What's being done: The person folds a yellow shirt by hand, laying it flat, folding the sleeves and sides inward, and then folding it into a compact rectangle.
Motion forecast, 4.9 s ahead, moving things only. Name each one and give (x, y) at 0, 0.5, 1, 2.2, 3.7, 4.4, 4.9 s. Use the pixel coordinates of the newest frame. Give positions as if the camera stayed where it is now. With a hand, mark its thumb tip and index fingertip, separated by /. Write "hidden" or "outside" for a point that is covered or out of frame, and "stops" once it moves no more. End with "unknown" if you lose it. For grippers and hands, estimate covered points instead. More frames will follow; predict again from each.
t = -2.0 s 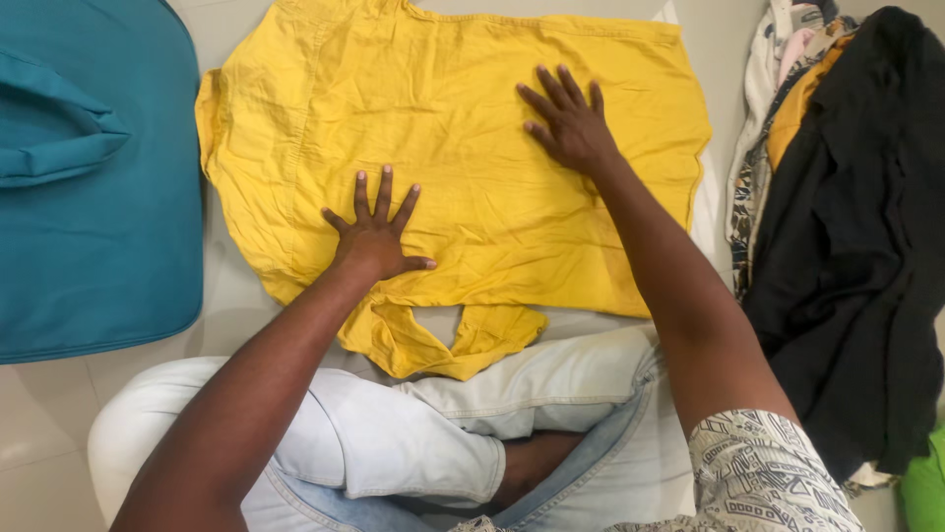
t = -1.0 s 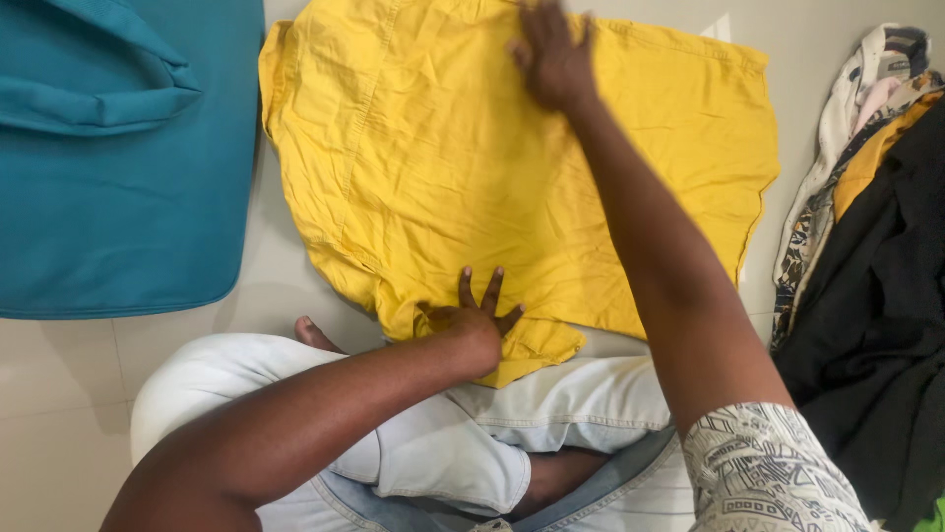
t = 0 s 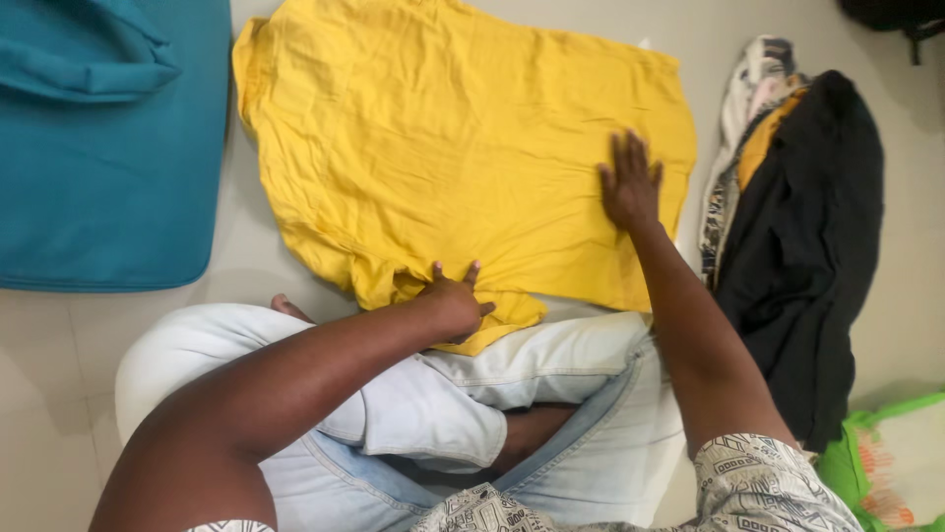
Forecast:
yellow shirt: (465, 163) (468, 173) (473, 170) (508, 171) (490, 187) (488, 176) (496, 184)
left hand: (448, 334)/(496, 307) (462, 228)/(459, 178) (458, 223)/(448, 169) (471, 225)/(465, 173) (354, 265)/(347, 236) (297, 228)/(297, 223) (313, 252)/(269, 195)
right hand: (602, 169)/(618, 137) (522, 282)/(525, 234) (655, 285)/(684, 248) (645, 117)/(669, 89) (495, 292)/(498, 254) (498, 299)/(498, 261) (496, 375)/(486, 345)

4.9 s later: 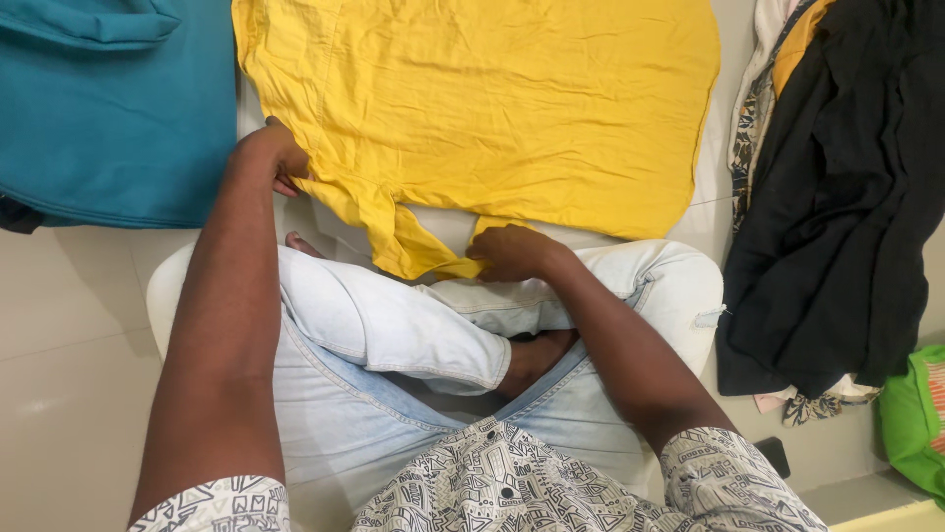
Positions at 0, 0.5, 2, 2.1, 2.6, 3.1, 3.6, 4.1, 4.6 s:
yellow shirt: (472, 89) (472, 82) (465, 91) (463, 91) (458, 98) (454, 91) (460, 96) (453, 90) (450, 87)
left hand: (304, 177)/(259, 123) (309, 151)/(263, 110) (317, 169)/(281, 180) (322, 182)/(296, 186) (306, 171)/(262, 127) (418, 202)/(430, 185) (411, 206)/(417, 198) (414, 205)/(415, 209) (411, 209)/(413, 211)
right hand: (480, 281)/(471, 255) (530, 161)/(530, 164) (570, 155)/(581, 146) (556, 168)/(572, 135) (603, 173)/(635, 139) (667, 181)/(677, 189) (667, 187)/(688, 174) (667, 188)/(689, 167) (648, 217)/(652, 201)

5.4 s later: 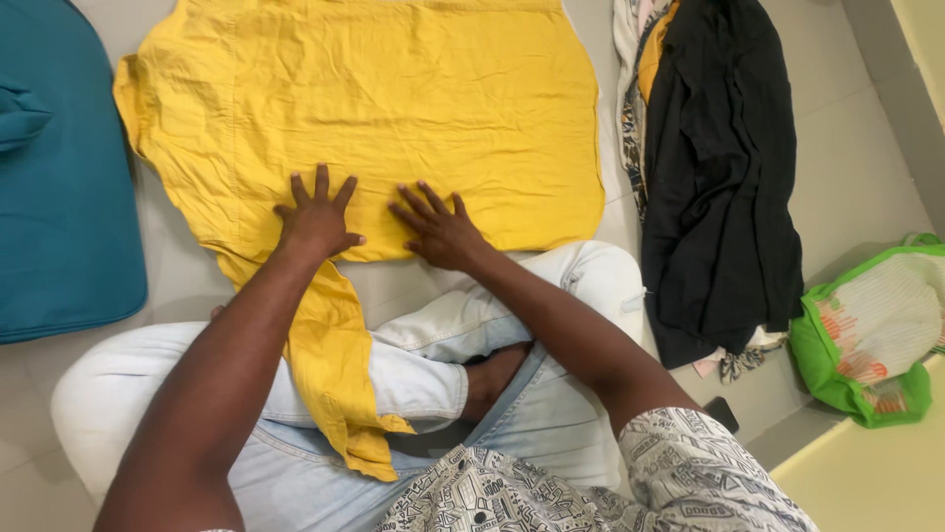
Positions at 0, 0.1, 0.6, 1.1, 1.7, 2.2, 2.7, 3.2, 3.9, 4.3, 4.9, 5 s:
yellow shirt: (369, 126) (372, 130) (371, 137) (399, 141) (394, 138) (391, 134) (385, 139) (380, 133) (376, 117) (375, 123) stops
left hand: (363, 236)/(352, 175) (366, 245)/(351, 175) (283, 241)/(257, 208) (222, 227)/(208, 215) (214, 207)/(210, 197) (243, 220)/(231, 206) (226, 204)/(234, 195) (222, 207)/(228, 198) (196, 190)/(209, 186) (202, 186)/(208, 187) (210, 189)/(207, 189) (210, 189)/(206, 190)
right hand: (411, 244)/(404, 196) (424, 247)/(412, 192) (537, 227)/(544, 188) (526, 221)/(534, 188) (530, 216)/(541, 202) (485, 239)/(496, 221) (418, 275)/(424, 245) (434, 240)/(425, 229) (550, 196)/(540, 194) (546, 194)/(537, 189) (554, 197)/(545, 191) (555, 195)/(547, 191)

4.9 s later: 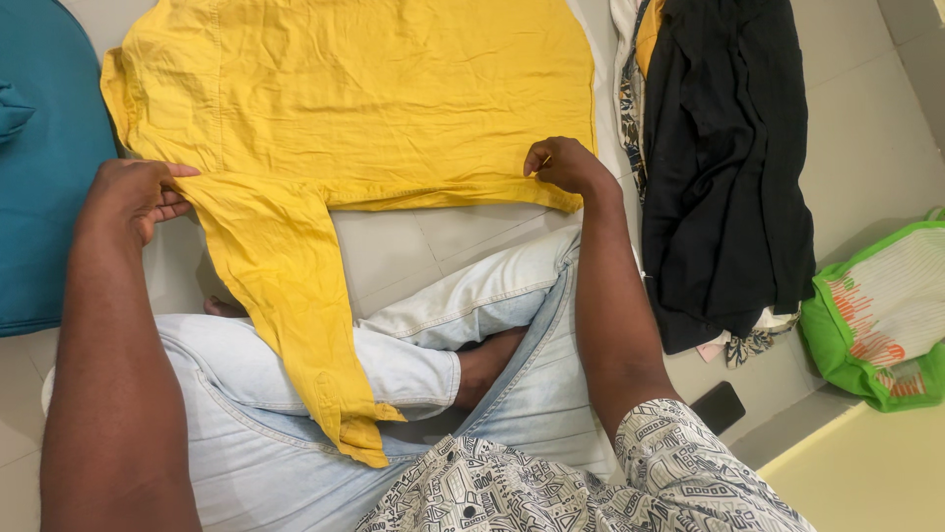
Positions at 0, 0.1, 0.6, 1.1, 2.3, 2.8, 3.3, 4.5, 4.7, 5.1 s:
yellow shirt: (354, 106) (355, 106) (346, 107) (351, 106) (368, 94) (364, 89) (366, 94) (381, 87) (374, 86) (383, 94)
left hand: (190, 173)/(187, 173) (190, 173)/(186, 174) (182, 175)/(184, 177) (167, 180)/(191, 176) (166, 159)/(181, 141) (155, 135)/(173, 121) (174, 166)/(168, 150) (201, 110)/(179, 98) (188, 99)/(176, 98) (185, 94)/(173, 85)
right hand: (542, 178)/(533, 172) (543, 176)/(535, 172) (584, 207)/(587, 208) (580, 214)/(589, 212) (596, 179)/(593, 163) (600, 174)/(603, 167) (601, 185)/(598, 178) (586, 104)/(594, 106) (587, 108)/(602, 117) (596, 106)/(602, 114)

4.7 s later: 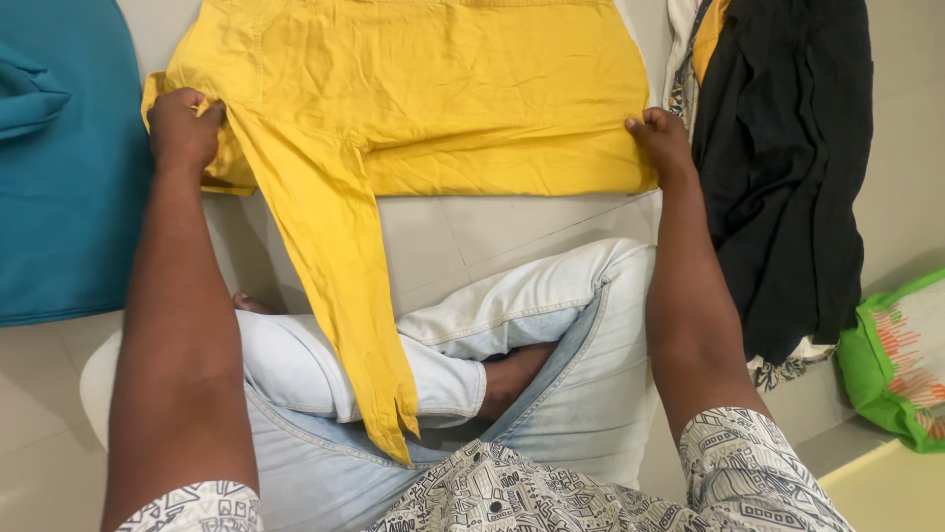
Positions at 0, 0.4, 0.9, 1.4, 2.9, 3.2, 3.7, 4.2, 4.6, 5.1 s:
left hand: (225, 116)/(213, 114) (222, 111)/(211, 102) (227, 123)/(214, 107) (213, 110)/(200, 97) (223, 112)/(225, 97) (223, 112)/(204, 110) (207, 138)/(185, 117) (210, 115)/(202, 121) (240, 166)/(232, 133) (226, 121)/(215, 111)
right hand: (624, 127)/(639, 136) (633, 124)/(639, 133) (402, 360)/(376, 354) (473, 224)/(445, 224) (629, 123)/(639, 121) (635, 122)/(636, 126) (642, 145)/(640, 154) (634, 146)/(632, 148) (631, 148)/(633, 152) (623, 144)/(626, 143)

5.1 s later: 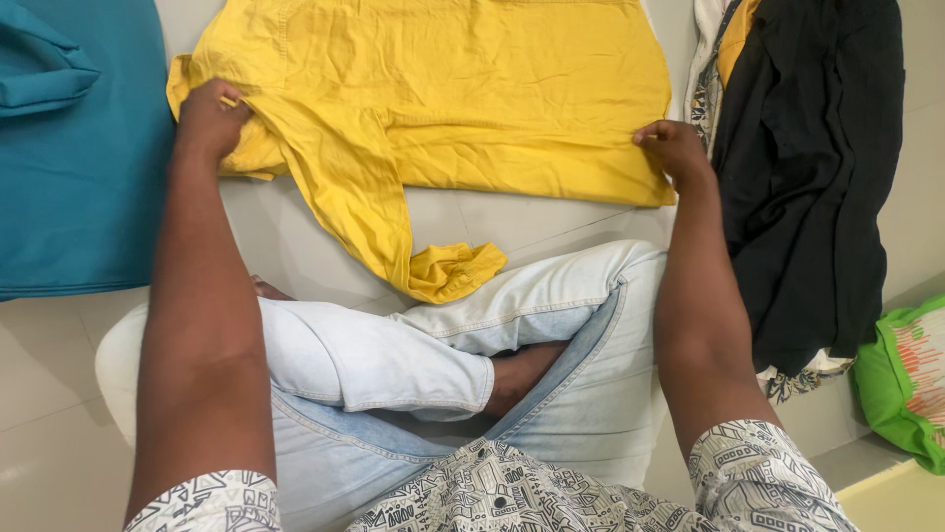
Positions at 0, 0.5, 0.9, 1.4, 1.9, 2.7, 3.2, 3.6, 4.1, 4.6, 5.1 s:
left hand: (249, 105)/(239, 95) (276, 134)/(275, 93) (264, 99)/(266, 87) (279, 96)/(263, 89) (271, 93)/(250, 80) (286, 100)/(269, 70) (287, 100)/(273, 72) (289, 103)/(273, 73) (288, 100)/(274, 75) (291, 90)/(273, 56) (399, 131)/(400, 128)
right hand: (640, 139)/(644, 139) (467, 263)/(454, 223) (474, 164)/(466, 140) (556, 117)/(573, 90) (596, 67)/(619, 36) (576, 115)/(593, 86) (602, 113)/(617, 84) (615, 65)/(620, 62) (654, 14)/(656, 26) (644, 50)/(659, 38) (623, 26)/outside

